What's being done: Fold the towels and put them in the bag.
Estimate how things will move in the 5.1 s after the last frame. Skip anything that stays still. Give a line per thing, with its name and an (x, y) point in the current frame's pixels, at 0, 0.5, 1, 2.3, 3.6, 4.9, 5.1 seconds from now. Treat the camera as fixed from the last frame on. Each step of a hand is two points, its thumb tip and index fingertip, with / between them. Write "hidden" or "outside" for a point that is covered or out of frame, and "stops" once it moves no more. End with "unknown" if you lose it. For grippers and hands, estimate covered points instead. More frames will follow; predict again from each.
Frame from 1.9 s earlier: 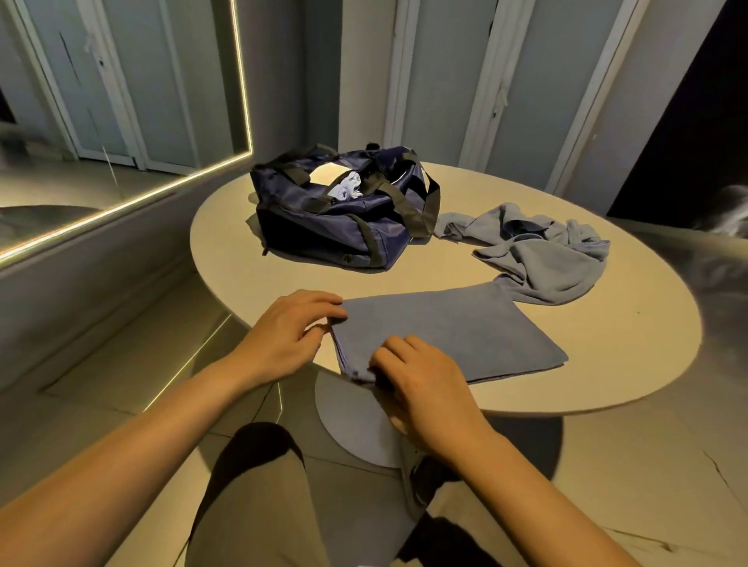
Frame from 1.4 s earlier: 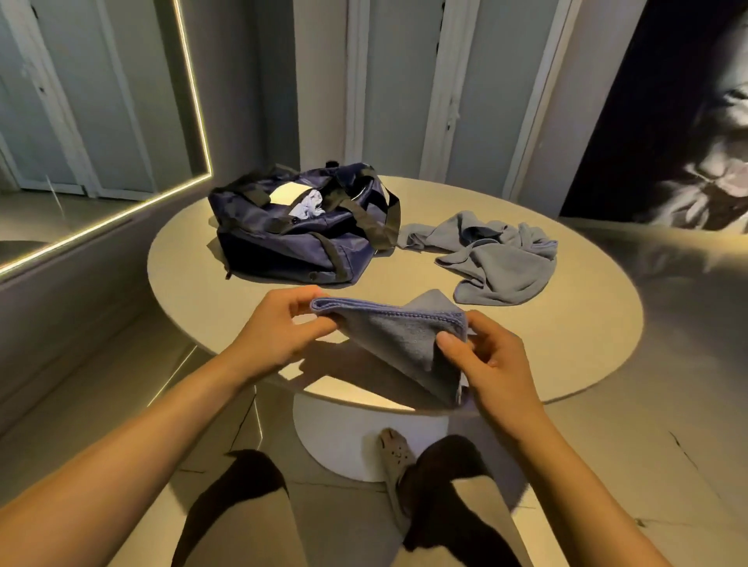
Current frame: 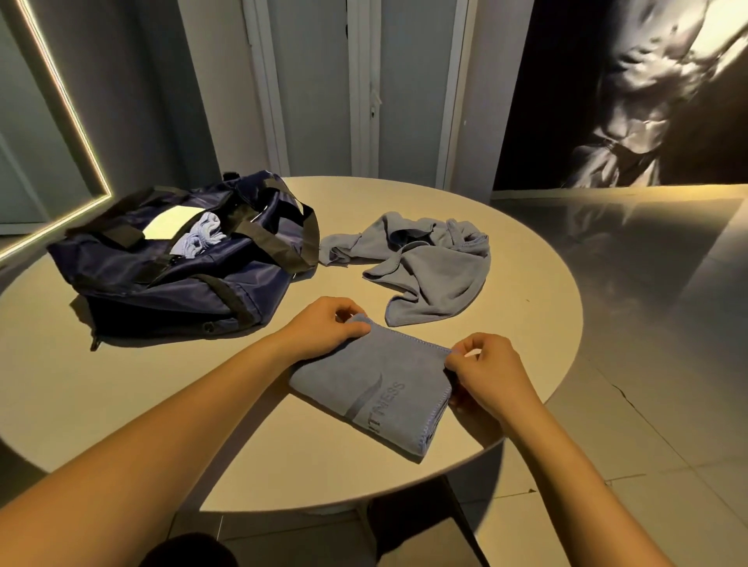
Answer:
blue-gray towel: (374, 382) (356, 389) (339, 383) (339, 376) (340, 365) (321, 389) (299, 358)
left hand: (369, 319)/(369, 320) (320, 332)/(307, 344) (332, 449)/(340, 370) (285, 368)/(278, 377) (344, 342)/(319, 350) (320, 351)/(330, 342) (292, 306)/(302, 301)
right hand: (452, 357)/(450, 364) (411, 344)/(422, 344) (373, 393)/(367, 386) (375, 390)/(380, 377) (378, 337)/(366, 339) (314, 357)/(299, 325) (279, 334)/(269, 314)

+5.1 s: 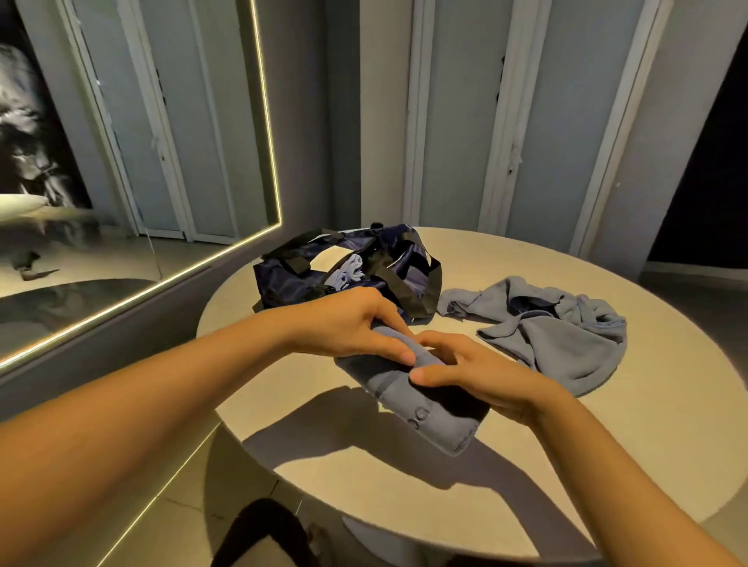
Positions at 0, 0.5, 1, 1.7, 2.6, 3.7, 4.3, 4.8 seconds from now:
blue-gray towel: (411, 392) (383, 291) (390, 240) (367, 244) (368, 242) (352, 290) stops
navy duffel bag: (348, 275) (348, 275) (342, 302) (333, 350) (328, 341) (335, 329) (331, 337) (333, 325)
left hand: (415, 348)/(422, 345) (362, 241)/(366, 255) (347, 269)/(339, 267) (348, 288)/(326, 302) (321, 221)/(305, 239) (349, 244)/(334, 259) (350, 261)/(351, 267) (342, 222)/(343, 232)
right hand: (401, 368)/(394, 349) (400, 277)/(389, 266) (406, 231)/(399, 219) (381, 235)/(371, 221) (384, 236)/(375, 221) (358, 273)/(354, 273) (354, 279)/(352, 281) (363, 287)/(365, 283)

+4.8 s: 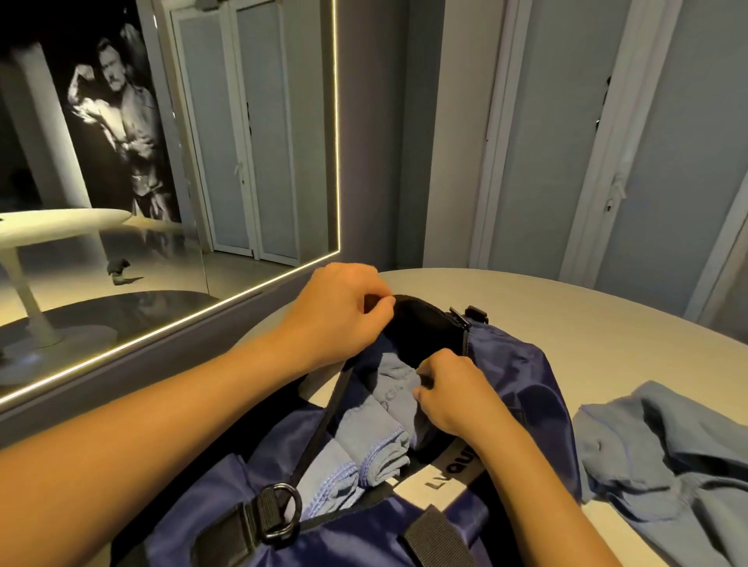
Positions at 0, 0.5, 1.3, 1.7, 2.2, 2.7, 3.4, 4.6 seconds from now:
blue-gray towel: (397, 388) (403, 339) stops
blue-gray towel: (707, 526) (707, 526) (707, 526) (707, 526) (707, 526) (707, 526) (707, 526) outside
navy duffel bag: (356, 468) (370, 474) (390, 483) (375, 438) (383, 443) (364, 454) (364, 427) (372, 374)
left hand: (390, 293)/(391, 307) (407, 392)/(415, 348) (430, 402)/(420, 357) (410, 352)/(389, 325) (405, 358)/(401, 341) (419, 484)/(396, 395) (399, 457)/(377, 371) (572, 487)/(548, 435)
right hand: (415, 384)/(419, 375) (460, 358)/(475, 363) (459, 396)/(506, 394) (428, 368)/(475, 390) (524, 414)/(538, 428) (504, 412)/(466, 388) (464, 471)/(461, 464) outside

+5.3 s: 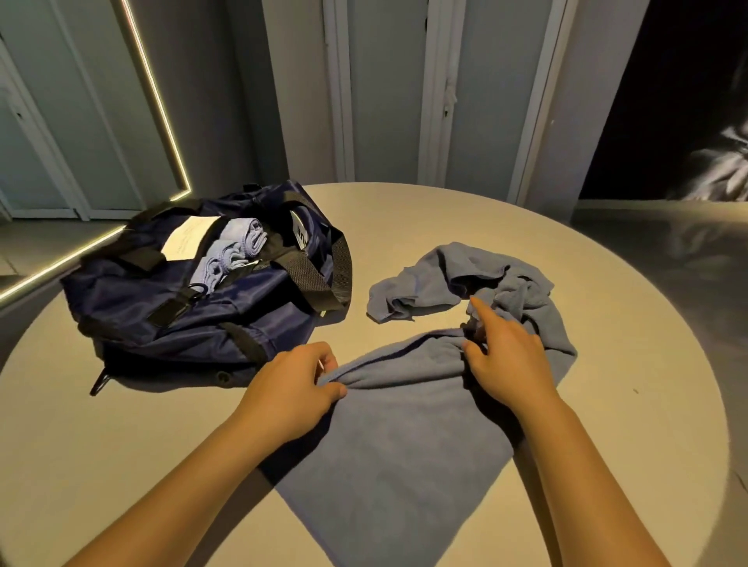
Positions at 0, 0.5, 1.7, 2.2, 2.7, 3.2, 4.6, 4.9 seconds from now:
blue-gray towel: (403, 433) (330, 442) (212, 434) (137, 318) (208, 439) (149, 489) (273, 479) (263, 507)
left hand: (348, 381)/(330, 380) (258, 353)/(276, 354) (166, 338)/(174, 343) (79, 271)/(97, 285) (167, 362)/(172, 357) (151, 415)/(160, 426) (174, 312)/(199, 297) (216, 334)/(230, 323)
right hand: (462, 336)/(471, 292) (445, 347)/(444, 344) (388, 173)/(376, 201) (288, 143)/(279, 77) (366, 341)/(347, 334) (328, 398)/(343, 406) (469, 319)/(476, 357) (410, 399)/(443, 393)

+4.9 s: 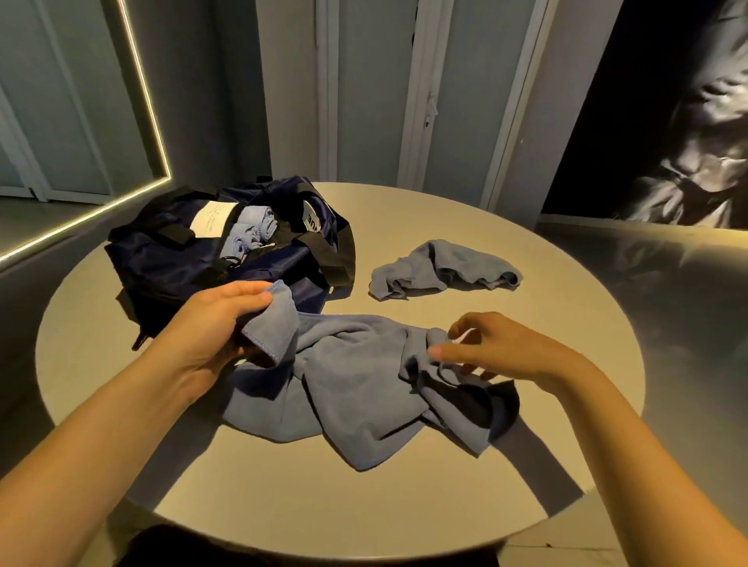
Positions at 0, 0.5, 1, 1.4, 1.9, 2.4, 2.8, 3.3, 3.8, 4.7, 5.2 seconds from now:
blue-gray towel: (362, 383) (363, 382) (354, 383) (359, 392) (360, 396) (358, 402) (354, 394) (348, 382) (348, 382) (417, 349) (425, 346)
left hand: (271, 294)/(282, 286) (277, 290)/(276, 301) (277, 288)/(286, 278) (307, 313)/(314, 312) (328, 327)/(331, 319) (324, 327)/(328, 316) (311, 327)/(320, 305) (308, 297)/(322, 273) (317, 273)/(323, 244) (364, 333)/(348, 354) (476, 389)/(464, 385)
right hand: (427, 347)/(447, 349) (469, 303)/(474, 304) (400, 278)/(386, 278) (341, 311)/(332, 311) (344, 305)/(338, 305) (326, 324)/(336, 320) (361, 306)/(355, 314) (321, 297)/(320, 301) (317, 285)/(321, 281) (485, 263)/(459, 273) (505, 305)/(482, 316)

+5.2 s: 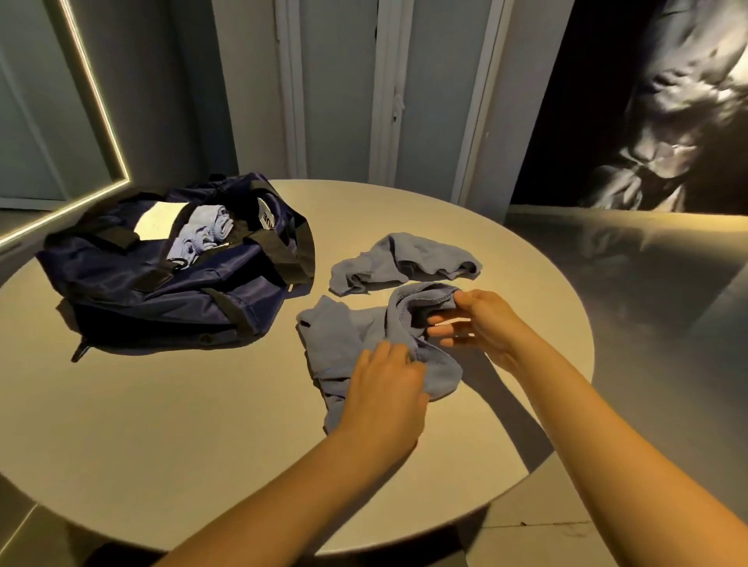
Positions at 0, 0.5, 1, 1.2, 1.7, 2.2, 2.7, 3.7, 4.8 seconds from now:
blue-gray towel: (380, 339) (355, 321) (293, 379) (290, 379) (282, 384) (293, 381) (289, 380) (285, 383) (284, 291)
left hand: (429, 378)/(419, 375) (255, 327)/(257, 325) (256, 334)/(257, 337) (252, 327)/(258, 336) (258, 336)/(257, 334) (269, 346)/(269, 343) (245, 313)/(253, 314) (244, 300)/(251, 298) (64, 91)/(72, 85)
right hand: (458, 294)/(436, 305) (448, 241)/(450, 250) (306, 363)/(288, 338) (299, 363)/(279, 324) (275, 361)/(289, 363) (264, 336)/(259, 337) (261, 332)/(275, 343) (281, 268)/(303, 300) (459, 124)/(481, 144)

